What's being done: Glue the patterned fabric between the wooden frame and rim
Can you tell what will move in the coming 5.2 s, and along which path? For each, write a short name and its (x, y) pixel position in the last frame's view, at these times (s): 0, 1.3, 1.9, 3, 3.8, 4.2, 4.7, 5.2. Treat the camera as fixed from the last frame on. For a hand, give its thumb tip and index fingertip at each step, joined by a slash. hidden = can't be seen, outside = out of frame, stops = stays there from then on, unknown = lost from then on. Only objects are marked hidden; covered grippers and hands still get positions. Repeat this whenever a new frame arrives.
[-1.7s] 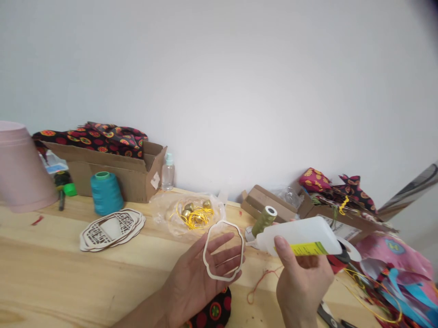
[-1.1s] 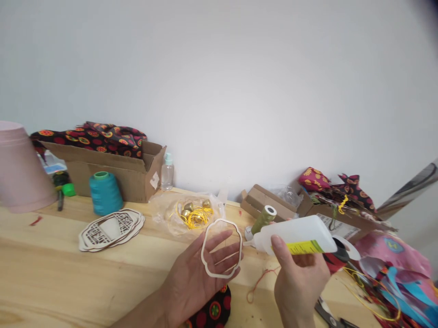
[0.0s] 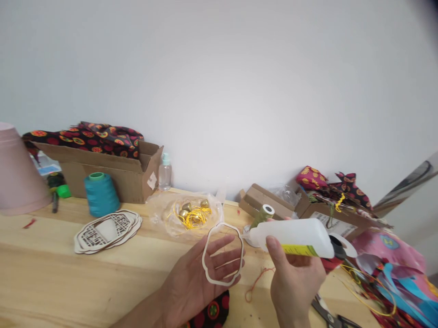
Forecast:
scalloped wooden rim: (223, 254) (224, 256) (220, 250) (218, 247) (214, 241) (214, 244) (211, 242) (212, 246)
white glue bottle with yellow label: (292, 238) (289, 240) (287, 238) (291, 241) (284, 239) (294, 239) (294, 241) (302, 244)
left hand: (210, 234)/(234, 237) (211, 238)/(233, 239) (206, 232)/(229, 233) (205, 229)/(230, 230) (202, 225)/(225, 224) (200, 226)/(226, 226) stops
right hand: (264, 236)/(285, 219) (260, 236)/(286, 216) (261, 235)/(277, 219) (263, 235)/(280, 222) (258, 238)/(271, 221) (267, 236)/(282, 219) (272, 239)/(282, 218) (279, 238)/(295, 216)

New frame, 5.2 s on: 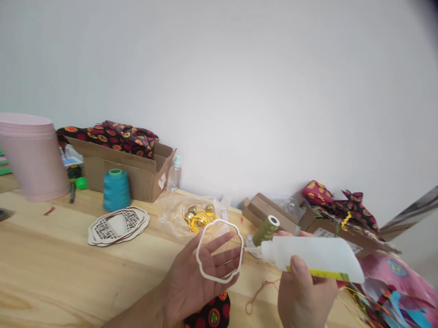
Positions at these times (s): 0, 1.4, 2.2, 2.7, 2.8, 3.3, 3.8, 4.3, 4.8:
white glue bottle with yellow label: (310, 258) (303, 269) (298, 268) (298, 270) (297, 271) (292, 273) (290, 272) (285, 276) (286, 266)
right hand: (288, 250)/(303, 230) (268, 257)/(287, 243) (265, 261)/(285, 249) (264, 259)/(285, 241) (265, 260)/(286, 239) (258, 265)/(277, 241) (256, 270)/(273, 246) (253, 273)/(270, 251) (259, 264)/(276, 250)

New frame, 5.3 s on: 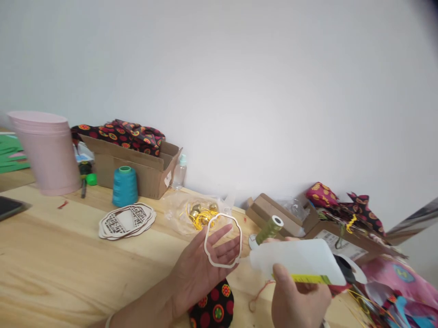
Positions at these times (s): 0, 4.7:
scalloped wooden rim: (223, 241) (241, 274)
white glue bottle with yellow label: (298, 262) outside
left hand: (210, 225)/(230, 225) (227, 254)/(249, 238)
right hand: (268, 259)/(284, 246) (297, 304)/(308, 273)

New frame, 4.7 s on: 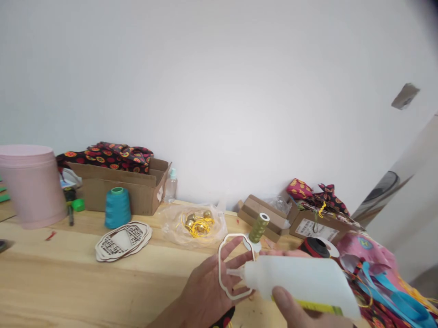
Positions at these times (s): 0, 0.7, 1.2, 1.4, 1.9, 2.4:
white glue bottle with yellow label: (301, 284) (316, 277) (303, 275) (308, 274) stops
left hand: (224, 252)/(241, 236) (222, 251)/(246, 252) (225, 251)/(247, 248) stops
right hand: (275, 271)/(284, 251) (282, 256)/(302, 251) (267, 252)/(288, 249) (274, 252)/(295, 251) (276, 248)/(301, 252) (275, 249)/(301, 250)

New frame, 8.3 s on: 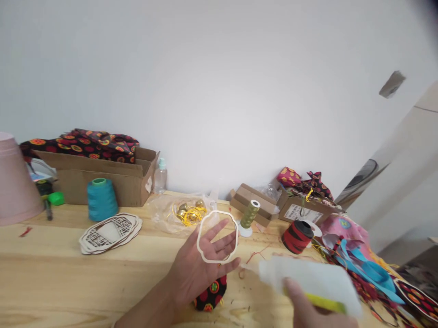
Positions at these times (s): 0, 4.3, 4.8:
white glue bottle with yellow label: (309, 284) (290, 241) (290, 241)

